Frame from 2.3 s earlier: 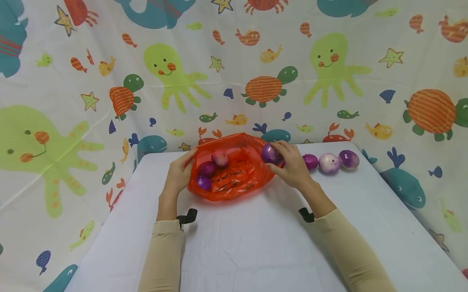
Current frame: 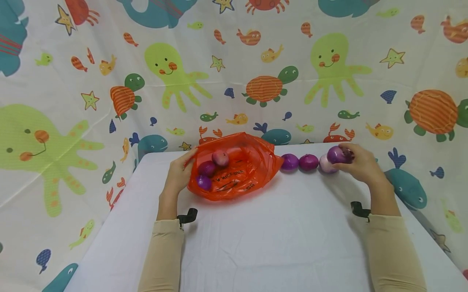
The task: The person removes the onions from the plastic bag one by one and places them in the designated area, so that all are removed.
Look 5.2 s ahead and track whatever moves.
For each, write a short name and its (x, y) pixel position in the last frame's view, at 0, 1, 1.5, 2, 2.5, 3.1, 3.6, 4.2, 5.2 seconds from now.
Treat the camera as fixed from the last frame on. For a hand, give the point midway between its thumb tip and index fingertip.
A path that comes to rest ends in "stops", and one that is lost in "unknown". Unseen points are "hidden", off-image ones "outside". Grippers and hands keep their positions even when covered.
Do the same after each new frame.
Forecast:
purple onion with pale underside: (339, 156) (356, 162) (358, 167) (357, 172) (358, 174) stops
right hand: (333, 156) (348, 162) (352, 167) (353, 172) (353, 174) (355, 174) (356, 173) (355, 171) (347, 159)

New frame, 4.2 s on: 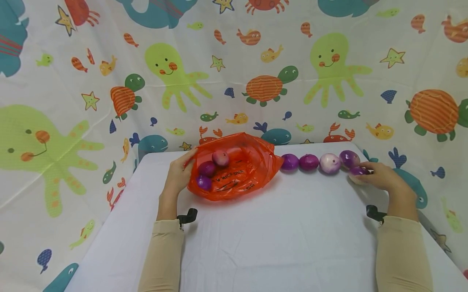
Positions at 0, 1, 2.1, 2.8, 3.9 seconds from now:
right hand: (356, 171) (347, 159) (298, 145) (281, 147) (258, 152)

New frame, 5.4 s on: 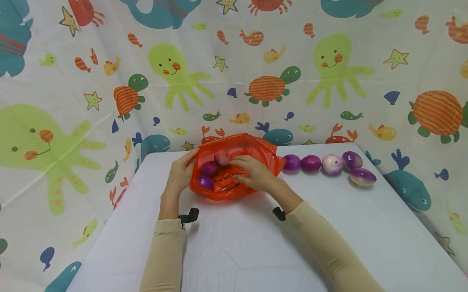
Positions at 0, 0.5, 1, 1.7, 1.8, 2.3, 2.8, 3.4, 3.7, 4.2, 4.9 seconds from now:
deep violet onion: (206, 182) (206, 182) (206, 182) (206, 182) (206, 182) (206, 182) (208, 182) (214, 182) (215, 182) (217, 174) (227, 164)
right hand: (226, 171) (221, 173) (216, 173) (206, 177) (204, 178) (197, 182) (198, 184) (206, 184) (207, 185) (209, 177) (218, 165)

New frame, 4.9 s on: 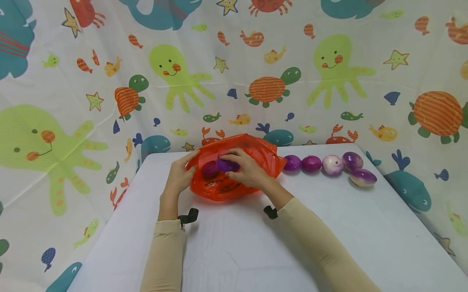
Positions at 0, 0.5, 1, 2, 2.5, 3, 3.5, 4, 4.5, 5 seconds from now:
deep violet onion: (227, 165) (235, 164) (239, 163) (249, 160) (260, 157) (276, 154) (283, 152) (291, 152) (301, 153) (313, 152)
right hand: (219, 166) (226, 166) (231, 165) (241, 162) (251, 160) (268, 156) (275, 155) (284, 154) (293, 155) (306, 153)

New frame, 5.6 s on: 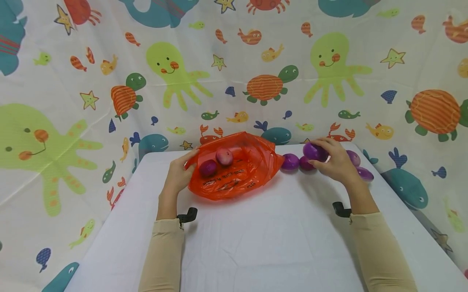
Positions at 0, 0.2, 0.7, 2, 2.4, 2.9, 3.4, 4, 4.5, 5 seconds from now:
deep violet onion: (315, 152) (317, 153) (325, 158) (332, 170) (334, 172) (334, 175) (334, 176) (337, 176) stops
right hand: (307, 152) (310, 153) (318, 160) (325, 170) (326, 174) (325, 177) (325, 178) (327, 177) stops

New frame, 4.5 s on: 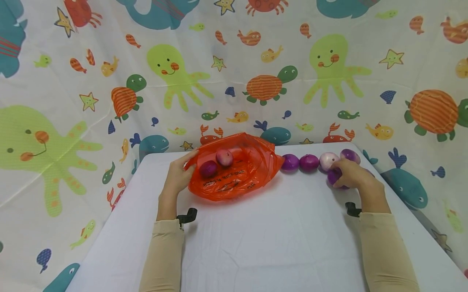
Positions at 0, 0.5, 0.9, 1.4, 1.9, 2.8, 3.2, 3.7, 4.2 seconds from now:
right hand: (327, 177) (328, 176) (327, 175) (323, 153) (304, 154) (281, 161) (274, 162) (266, 164) (262, 162)

